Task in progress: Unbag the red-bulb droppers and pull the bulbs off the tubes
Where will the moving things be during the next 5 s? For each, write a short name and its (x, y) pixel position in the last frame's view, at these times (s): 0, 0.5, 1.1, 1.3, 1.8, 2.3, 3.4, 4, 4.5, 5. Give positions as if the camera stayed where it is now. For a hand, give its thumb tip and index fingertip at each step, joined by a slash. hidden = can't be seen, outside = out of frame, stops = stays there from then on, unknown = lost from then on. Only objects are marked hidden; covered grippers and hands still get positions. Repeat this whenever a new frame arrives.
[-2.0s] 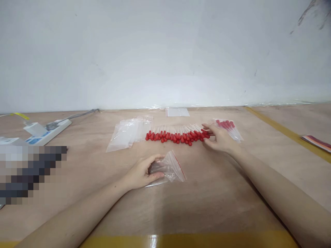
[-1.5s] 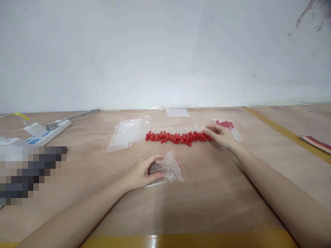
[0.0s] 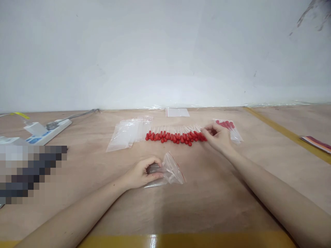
clear zip bag: (167, 172) (164, 164) (164, 154) (163, 162) (126, 135) stops
clear zip bag: (230, 130) (230, 130) (230, 130) (230, 130) (227, 129) (218, 113) (158, 175) (157, 178) stops
left hand: (163, 175)/(161, 167) (161, 176)/(157, 146) (157, 164)/(155, 152) (153, 155)/(151, 152) (118, 137)/(113, 134) (145, 138)/(142, 133) (167, 155)/(176, 152) (166, 157)/(172, 160) (163, 156)/(168, 160) (167, 160)/(170, 166)
right hand: (202, 131)/(203, 133) (173, 156)/(180, 159) (179, 148)/(185, 151) (178, 149)/(183, 152) (225, 133)/(235, 133) (215, 119)/(217, 116) (169, 159)/(175, 162) (168, 162)/(175, 163) (169, 161)/(172, 163) (170, 162)/(175, 163)

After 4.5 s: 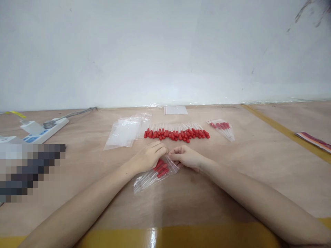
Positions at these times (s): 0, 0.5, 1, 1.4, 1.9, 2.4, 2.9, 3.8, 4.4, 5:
clear zip bag: (156, 174) (155, 176) (161, 165) (161, 160) (159, 159) (158, 160) (159, 160) (158, 159) (159, 160) (154, 167)
left hand: (161, 153)/(165, 157) (165, 157)/(168, 163) (162, 174)/(168, 147) (158, 173)/(161, 145) (158, 171)/(160, 148) (159, 170)/(161, 148) (161, 171)/(160, 145) (160, 172)/(154, 149) (160, 173)/(155, 150) (153, 153)/(151, 160)
right hand: (167, 158)/(170, 160) (168, 159)/(173, 160) (172, 157)/(168, 156) (171, 166)/(165, 154) (166, 160)/(166, 150) (164, 162)/(164, 157) (166, 161)/(165, 160) (165, 162)/(162, 159) (164, 163)/(163, 157) (165, 166)/(160, 165)

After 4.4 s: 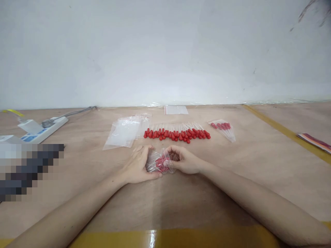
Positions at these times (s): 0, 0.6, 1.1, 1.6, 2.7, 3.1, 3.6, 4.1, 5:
clear zip bag: (159, 161) (155, 168) (154, 166) (156, 166) (155, 164) (154, 164) (155, 163) stops
small bunch of red-bulb droppers: hidden hidden (161, 162) (164, 160) (183, 114) (170, 130) (178, 132) hidden hidden
left hand: (160, 174)/(155, 150) (153, 153)/(151, 161) (154, 151)/(150, 158) (155, 152)/(151, 159) (151, 151)/(147, 156) (151, 151)/(147, 156) (151, 151)/(147, 156) (150, 156)/(150, 153) (157, 175)/(162, 154)
right hand: (164, 163)/(163, 158) (165, 167)/(160, 166) (162, 164)/(158, 164) (166, 155)/(165, 156) (185, 111)/(183, 111) (164, 138)/(163, 130) (177, 138)/(173, 134) (176, 149)/(175, 151) unknown

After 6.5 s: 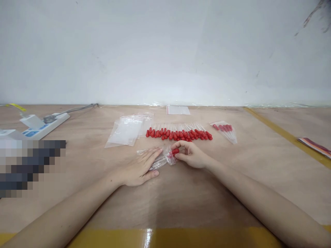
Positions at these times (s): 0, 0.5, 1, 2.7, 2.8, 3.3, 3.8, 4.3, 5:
clear zip bag: (158, 158) (157, 154) (154, 158) (126, 129) stops
clear zip bag: (225, 130) (225, 130) (225, 130) (207, 130) (185, 144) (154, 172) (153, 181) (153, 182) (150, 185)
small bunch of red-bulb droppers: (171, 154) (191, 118) (164, 131) hidden hidden hidden hidden hidden hidden
left hand: (159, 173)/(163, 150) (156, 180)/(164, 159) (150, 161)/(144, 147) (150, 137)/(148, 131) (162, 140)/(162, 135) (161, 156)/(161, 151) (164, 156)/(167, 155) (165, 159)/(165, 160) (161, 161)/(164, 166)
right hand: (174, 157)/(173, 151) (192, 115)/(193, 113) (162, 134)/(162, 133) (206, 123)/(204, 121) (184, 137)/(182, 134) (174, 160)/(173, 157) (168, 161)/(166, 161) (171, 161)/(167, 162) (171, 163)/(170, 167)

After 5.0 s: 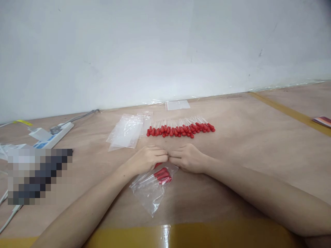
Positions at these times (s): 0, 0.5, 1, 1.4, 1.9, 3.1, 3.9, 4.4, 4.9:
clear zip bag: (153, 185) (153, 172) (162, 171) (162, 172) (161, 170) (161, 165) (158, 164) (158, 163) (160, 157)
small bunch of red-bulb droppers: hidden hidden hidden hidden (165, 165) (184, 120) hidden hidden hidden
small bunch of red-bulb droppers: hidden hidden hidden hidden hidden (158, 169) (156, 168) (159, 162) (169, 147)
left hand: (163, 159)/(167, 164) (157, 155)/(166, 157) (162, 193)/(166, 150) (164, 190)/(163, 149) (162, 187)/(162, 151) (161, 182)/(159, 147) (162, 178)/(159, 148) (162, 171)/(158, 145) (163, 173)/(158, 139)
right hand: (173, 160)/(173, 164) (172, 161)/(169, 168) (170, 174)/(166, 166) (169, 182)/(165, 168) (164, 174)/(164, 171) (184, 122)/(183, 120) (166, 168)/(164, 163) (164, 172)/(159, 164) (171, 144)/(169, 144)

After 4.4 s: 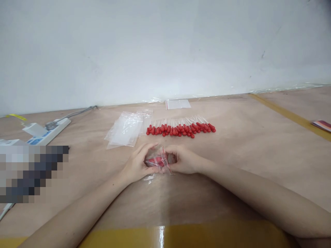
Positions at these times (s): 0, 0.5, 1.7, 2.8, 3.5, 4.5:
clear zip bag: (158, 163) (161, 157) (127, 129) (129, 128) (126, 129) (126, 129)
small bunch of red-bulb droppers: (159, 162) (169, 147) (176, 130) hidden hidden hidden
left hand: (161, 171)/(158, 144) (163, 173)/(158, 138) (141, 131)/(142, 123) (146, 120)/(146, 112) (172, 137)/(172, 125) (170, 128)/(170, 121)
right hand: (164, 172)/(159, 164) (172, 144)/(170, 143) (174, 135)/(174, 134) (159, 134)/(155, 131) (183, 137)/(181, 121) (184, 133)/(181, 123)

